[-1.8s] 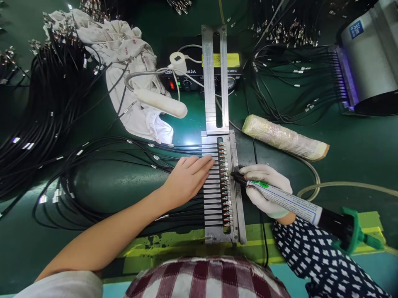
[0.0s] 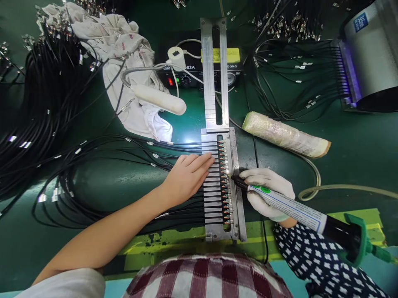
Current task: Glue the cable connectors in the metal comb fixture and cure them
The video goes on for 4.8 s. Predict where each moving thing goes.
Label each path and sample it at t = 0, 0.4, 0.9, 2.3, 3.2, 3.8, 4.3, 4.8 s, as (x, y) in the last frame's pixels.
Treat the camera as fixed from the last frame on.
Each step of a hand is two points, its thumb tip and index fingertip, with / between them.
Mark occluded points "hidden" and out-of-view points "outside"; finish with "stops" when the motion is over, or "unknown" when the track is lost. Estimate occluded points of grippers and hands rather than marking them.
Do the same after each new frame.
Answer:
glue syringe with green cap: (300, 213) (298, 209) (303, 222) (303, 221) (308, 232) (303, 228) (305, 231) (303, 227)
right hand: (245, 190)/(246, 185) (245, 187)/(244, 182) (246, 198)/(246, 190) (248, 197)/(247, 191) (251, 204)/(249, 196) (248, 203)/(245, 196) (249, 205)/(246, 197) (247, 202)/(246, 194)

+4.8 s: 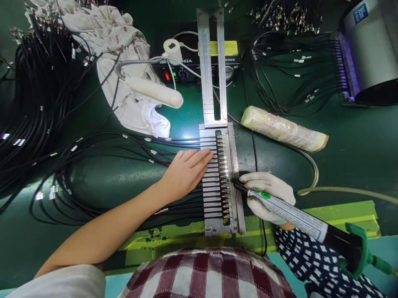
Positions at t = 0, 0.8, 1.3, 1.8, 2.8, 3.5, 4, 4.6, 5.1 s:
glue syringe with green cap: (301, 219) (303, 227) (304, 230) (305, 231) (312, 241) (304, 237) (305, 239) (303, 236) (308, 249)
right hand: (246, 195)/(245, 188) (247, 203)/(246, 194) (248, 204)/(246, 197) (249, 204)/(247, 198) (252, 210)/(251, 203) (247, 211)/(247, 202) (249, 212)/(248, 206) (248, 210)/(247, 201) (250, 218)/(248, 211)

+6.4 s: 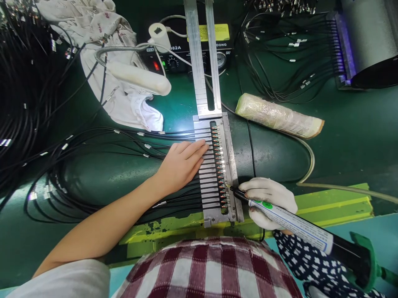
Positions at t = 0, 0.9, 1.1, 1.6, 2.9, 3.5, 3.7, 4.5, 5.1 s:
glue syringe with green cap: (303, 230) (309, 236) (305, 242) (304, 238) (305, 239) (314, 251) (306, 249) stops
right hand: (247, 205)/(245, 199) (251, 209)/(249, 199) (248, 215)/(245, 207) (246, 211)/(245, 205) (247, 214)/(245, 206) (253, 222)/(250, 212) (249, 220)/(247, 212) (250, 221)/(247, 214) (248, 220)/(247, 210)

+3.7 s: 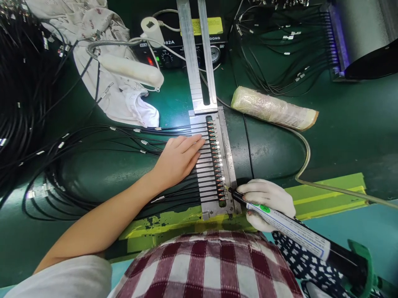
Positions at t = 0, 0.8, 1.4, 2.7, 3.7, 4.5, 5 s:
glue syringe with green cap: (300, 234) (302, 234) (301, 232) (302, 244) (303, 244) (301, 242) (303, 257)
right hand: (246, 210)/(243, 203) (247, 211)/(244, 204) (245, 210)/(243, 200) (246, 217)/(244, 209) (247, 216)/(244, 209) (247, 212)/(245, 208) (247, 223)/(246, 218)

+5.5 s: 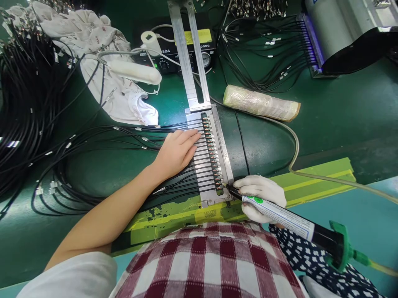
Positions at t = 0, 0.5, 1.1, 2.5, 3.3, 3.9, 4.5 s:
glue syringe with green cap: (289, 220) (291, 223) (291, 221) (292, 227) stops
right hand: (241, 203)/(239, 195) (242, 206)/(241, 199) (242, 205)/(239, 196) (243, 209)/(240, 200) (243, 211)/(241, 203) (243, 207)/(242, 200) (244, 210)/(242, 204)

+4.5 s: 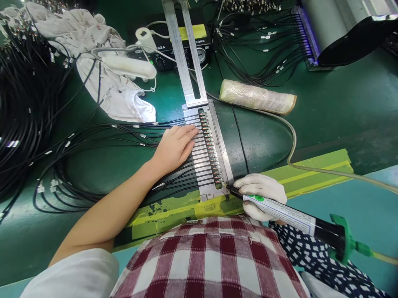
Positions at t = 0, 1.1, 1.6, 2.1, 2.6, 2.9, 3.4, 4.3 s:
glue syringe with green cap: (290, 217) (308, 207) (321, 167) (387, 146) (274, 138) (252, 147) (283, 47) (263, 19)
plastic-wrapped cardboard tube: (257, 97) (257, 97) (260, 99) (229, 136) (226, 163) (235, 163) (285, 85) (266, 38)
left hand: (193, 140)/(199, 131) (198, 144)/(203, 134) (263, 109)/(277, 87) (217, 150)/(224, 122) (223, 192)/(215, 162) (234, 192)/(226, 165) (209, 166)/(210, 146) (182, 143)/(176, 124)
right hand: (242, 201)/(239, 195) (254, 194)/(253, 191) (343, 159)/(305, 153) outside/(350, 126) (299, 115)/(237, 113) (273, 118)/(234, 122) (268, 81)/(288, 47) outside

